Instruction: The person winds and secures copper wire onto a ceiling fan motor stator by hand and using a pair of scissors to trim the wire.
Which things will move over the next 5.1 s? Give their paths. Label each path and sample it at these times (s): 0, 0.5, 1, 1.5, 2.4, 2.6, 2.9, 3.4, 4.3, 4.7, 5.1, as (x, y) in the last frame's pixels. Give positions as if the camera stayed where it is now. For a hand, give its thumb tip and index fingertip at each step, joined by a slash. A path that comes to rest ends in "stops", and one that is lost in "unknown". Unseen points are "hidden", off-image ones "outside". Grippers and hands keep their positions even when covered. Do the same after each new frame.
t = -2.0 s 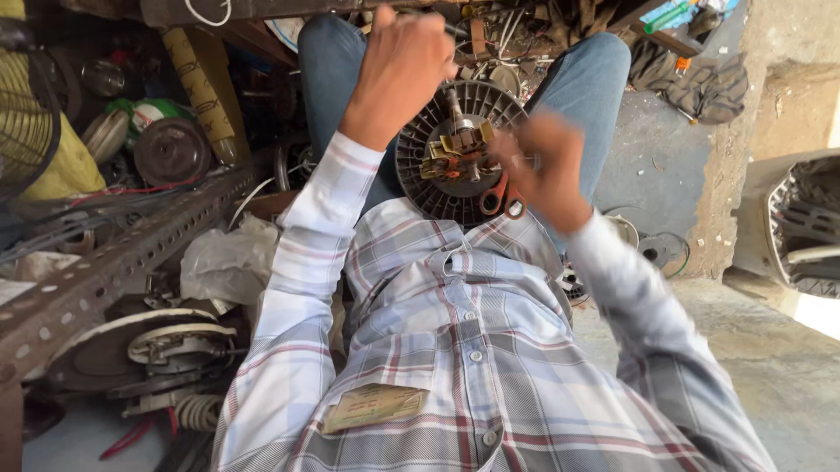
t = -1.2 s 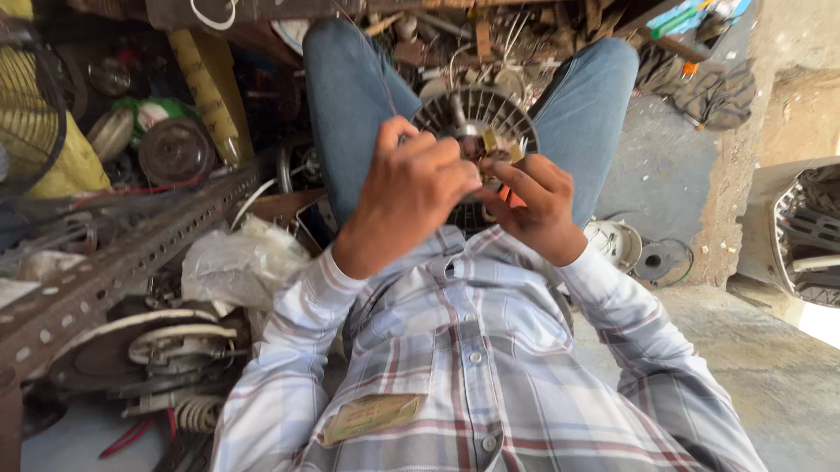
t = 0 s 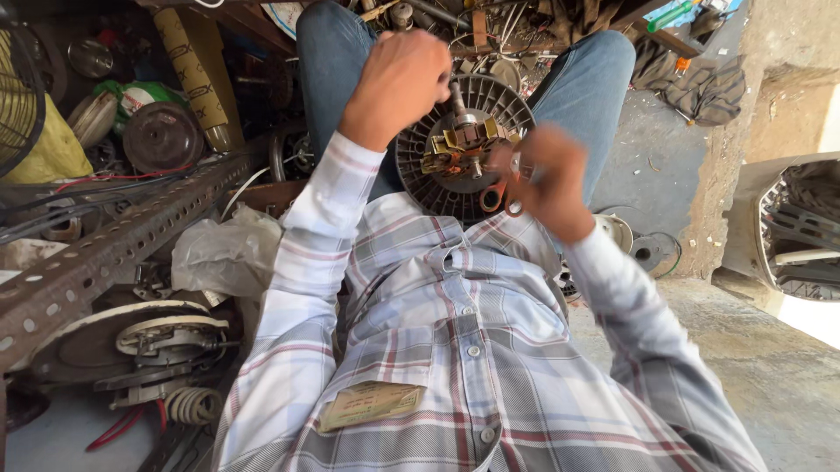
ceiling fan stator with shaft: (466, 142) (466, 142) (467, 142) (465, 130) (465, 130) (465, 130) (474, 138) (495, 134) (495, 134) (495, 134) (465, 134)
thin copper wire: (366, 114) (370, 112) (371, 106) (373, 100) (368, 118) (367, 121) hidden hidden hidden (363, 94) (358, 93)
left hand: (447, 88)/(438, 82) (475, 195)/(473, 197) (456, 62)/(442, 68) (473, 191)/(471, 194) (484, 156)/(480, 158) (466, 207)/(471, 200) (448, 113)/(446, 123) (486, 123)/(480, 126) (491, 69)/(479, 75) (487, 206)/(486, 201) (454, 182)/(441, 185)
right hand: (493, 156)/(514, 157) (491, 107)/(488, 95) (477, 183)/(493, 170) (497, 119)/(488, 108) (482, 111)/(479, 100) (492, 142)/(490, 129) (480, 191)/(476, 168) (481, 96)/(477, 90) (467, 83)/(461, 74) (487, 115)/(485, 108) (481, 181)/(474, 160)

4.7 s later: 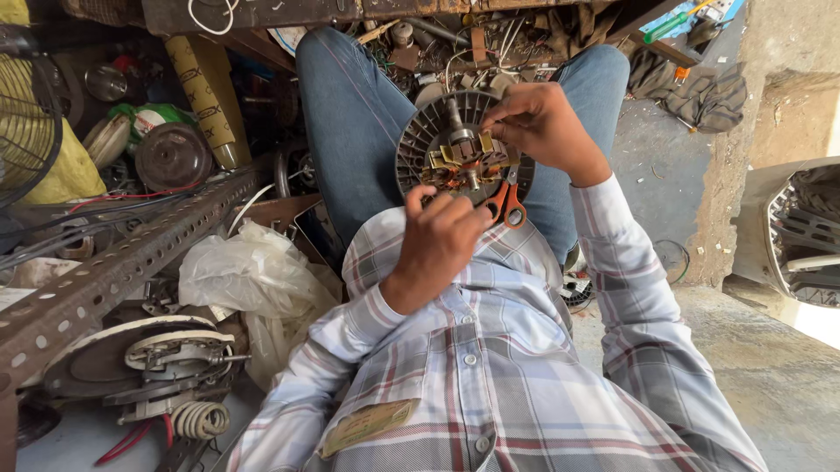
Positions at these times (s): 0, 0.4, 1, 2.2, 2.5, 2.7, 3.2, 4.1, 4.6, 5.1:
ceiling fan stator with shaft: (463, 152) (465, 150) (496, 150) (467, 145) (485, 151) (485, 151) (463, 150) stops
left hand: (489, 220)/(488, 214) (456, 197)/(443, 201) (497, 85)/(489, 74) (454, 98)/(447, 91) (471, 49)/(457, 51) (483, 105)/(478, 115) (445, 170)/(437, 177) (471, 211)/(467, 207) (465, 42)/(452, 44) (458, 213)/(455, 218)
right hand: (487, 130)/(485, 123) (482, 195)/(475, 175) (482, 112)/(479, 106) (461, 169)/(477, 120) (474, 106)/(474, 96) (473, 111)/(465, 103) (478, 199)/(469, 174) (493, 190)/(474, 169) (476, 111)/(483, 96) (496, 169)/(484, 155)

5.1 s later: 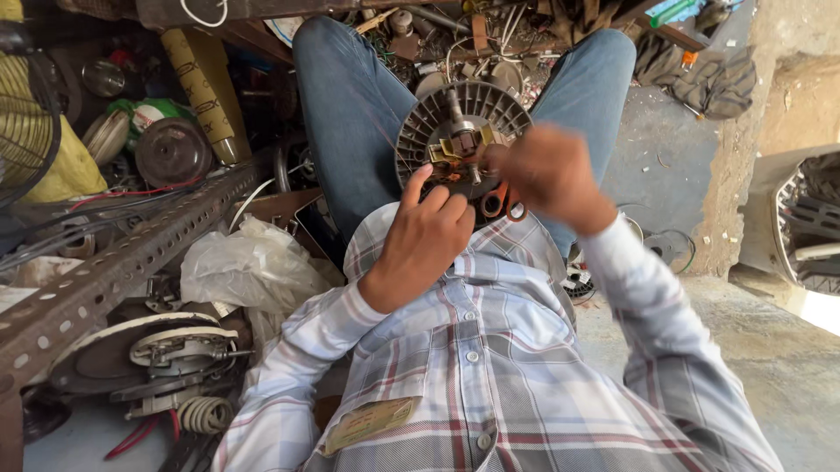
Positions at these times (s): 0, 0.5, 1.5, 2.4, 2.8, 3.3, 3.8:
thin copper wire: (364, 118) (367, 110) (374, 95) (369, 114) (367, 122) hidden hidden
left hand: (464, 214)/(461, 219) (463, 92)/(448, 90) (489, 171)/(482, 178) (487, 34)/(479, 36) (472, 213)/(469, 217) (452, 103)/(437, 100) (493, 106)/(476, 105)
right hand: (501, 168)/(489, 155) (491, 158)/(502, 144) (486, 123)/(481, 117) (484, 103)/(499, 101) (496, 120)/(490, 112) (480, 199)/(476, 176) (483, 107)/(474, 98)

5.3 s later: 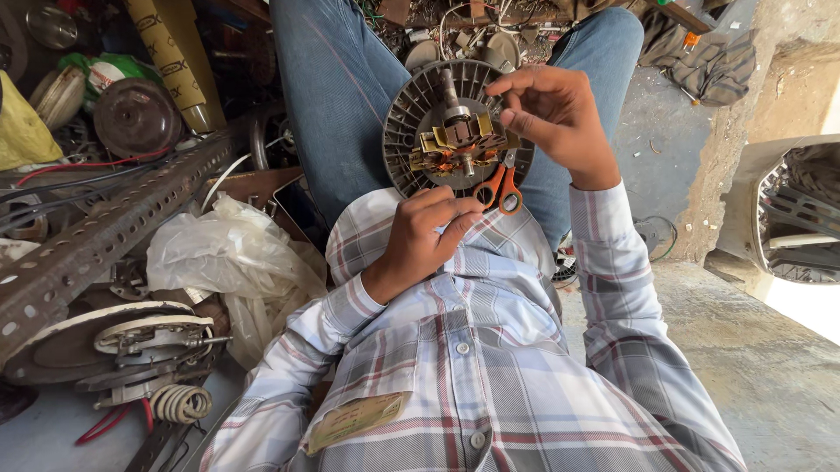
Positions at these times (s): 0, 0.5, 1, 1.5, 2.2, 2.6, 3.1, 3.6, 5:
ceiling fan stator with shaft: (461, 139) (461, 139) (461, 139) (461, 139) (463, 139) (461, 136) (461, 136) (460, 144) (467, 163)
left hand: (479, 214)/(478, 205) (476, 233)/(474, 221) (480, 212)/(478, 204) (463, 219)/(464, 213) (447, 132)/(419, 129) (453, 37)/(424, 28) (467, 194)/(454, 209) (442, 89)/(423, 87) (432, 80)/(414, 78)
right hand: (500, 119)/(493, 95) (497, 117)/(489, 102) (500, 118)/(485, 99) (494, 118)/(480, 107) (470, 192)/(478, 166) (498, 126)/(530, 137) (487, 103)/(487, 92) (463, 200)/(460, 163) (477, 189)/(466, 173)

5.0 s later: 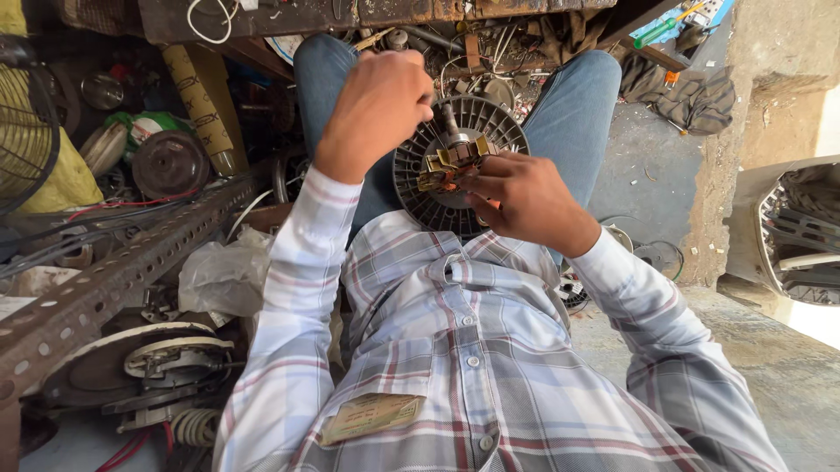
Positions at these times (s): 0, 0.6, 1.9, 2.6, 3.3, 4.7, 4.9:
ceiling fan stator with shaft: (459, 159) (466, 146) (466, 146) (458, 159) (453, 137) (455, 145) (458, 153)
thin copper wire: hidden hidden (343, 144) hidden hidden (338, 130) (339, 121)
left hand: (430, 111)/(415, 110) (467, 155)/(460, 166) (463, 245)/(451, 242) (447, 97)/(430, 90) (443, 83)/(423, 74) (459, 206)/(467, 194) (459, 227)/(448, 227)
right hand: (476, 202)/(465, 187) (476, 120)/(468, 115) (476, 154)/(467, 142) (472, 174)/(484, 164) (465, 178)/(463, 168) (482, 116)/(479, 107) (475, 189)/(473, 170)

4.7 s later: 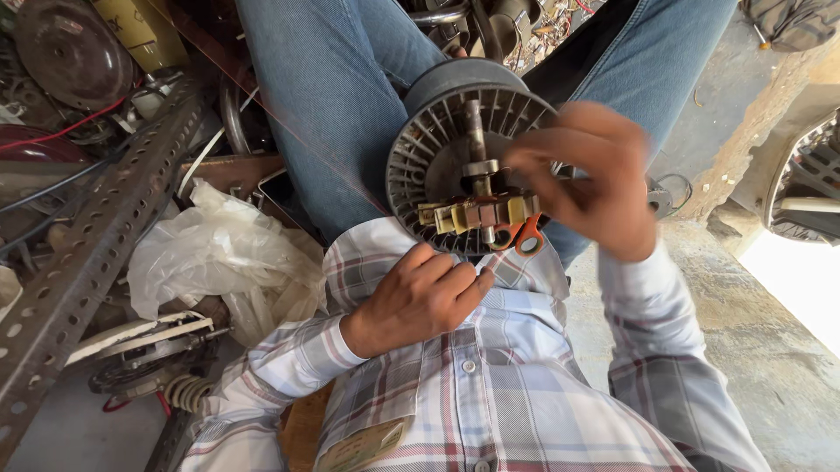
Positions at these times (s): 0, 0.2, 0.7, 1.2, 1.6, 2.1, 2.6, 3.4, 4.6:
ceiling fan stator with shaft: (480, 211) (482, 224) (476, 239) (496, 266) (476, 297) (494, 363) (494, 363) (494, 363) (481, 359)
thin copper wire: (322, 160) (322, 148) (330, 176) (339, 205) (347, 230) (351, 229) (355, 227) hidden hidden
left hand: (475, 283)/(486, 270) (471, 312)/(459, 310) (457, 180)/(441, 181) (501, 232)/(498, 227) (459, 318)/(459, 317) (495, 105)/(472, 104) (468, 301)/(458, 307) (489, 247)/(476, 258) (506, 163)/(479, 150)
right hand: (523, 171)/(522, 165) (497, 263)/(500, 252) (476, 284)/(483, 254) (492, 160)/(484, 150) (493, 254)/(480, 260) (511, 175)/(533, 160) (510, 220)/(502, 224) (500, 165)/(492, 165) (472, 241)/(509, 175)

